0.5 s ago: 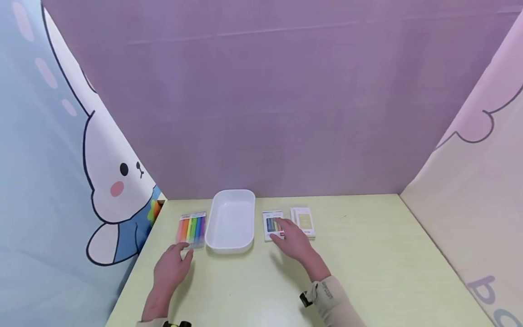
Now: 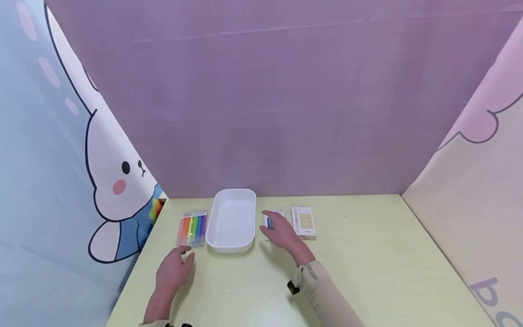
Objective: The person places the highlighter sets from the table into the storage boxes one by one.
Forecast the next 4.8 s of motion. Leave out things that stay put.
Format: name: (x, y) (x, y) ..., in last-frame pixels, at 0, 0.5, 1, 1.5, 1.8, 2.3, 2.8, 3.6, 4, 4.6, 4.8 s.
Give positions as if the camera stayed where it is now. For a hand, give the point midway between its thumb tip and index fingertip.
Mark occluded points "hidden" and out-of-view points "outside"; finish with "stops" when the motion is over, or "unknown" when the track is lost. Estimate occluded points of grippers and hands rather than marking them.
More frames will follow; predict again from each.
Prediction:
clear pack of rainbow highlighters: (192, 229) (192, 229) (192, 229) (192, 229) (192, 229) (192, 229) (192, 228) (189, 226) (188, 219) (200, 209) (207, 207)
left hand: (190, 253) (188, 250) (188, 242) (194, 233) (195, 227) (198, 225) (195, 229) (190, 225) (188, 217) (201, 208) (207, 207)
right hand: (260, 220) (253, 216) stops

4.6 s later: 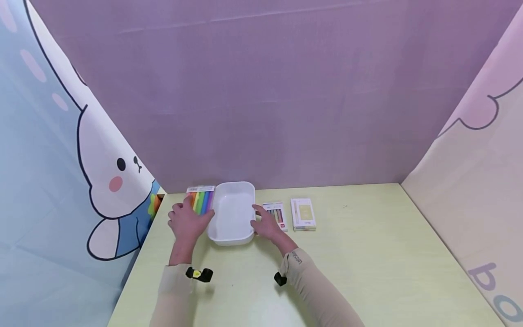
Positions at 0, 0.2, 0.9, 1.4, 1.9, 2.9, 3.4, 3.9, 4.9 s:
clear pack of rainbow highlighters: (199, 204) (205, 202) (221, 202) (227, 204) (234, 214) stops
left hand: (199, 204) (205, 202) (221, 201) (228, 204) (231, 202) (211, 209) stops

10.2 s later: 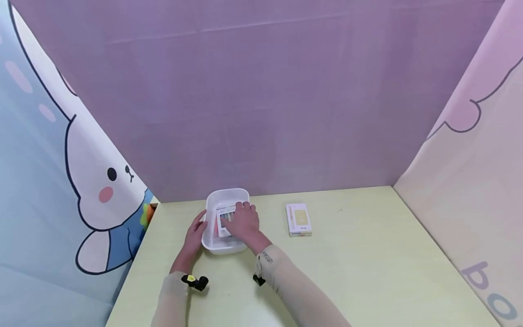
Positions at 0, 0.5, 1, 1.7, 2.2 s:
right hand: (228, 213) (242, 213) (258, 212) (282, 213) (289, 217)

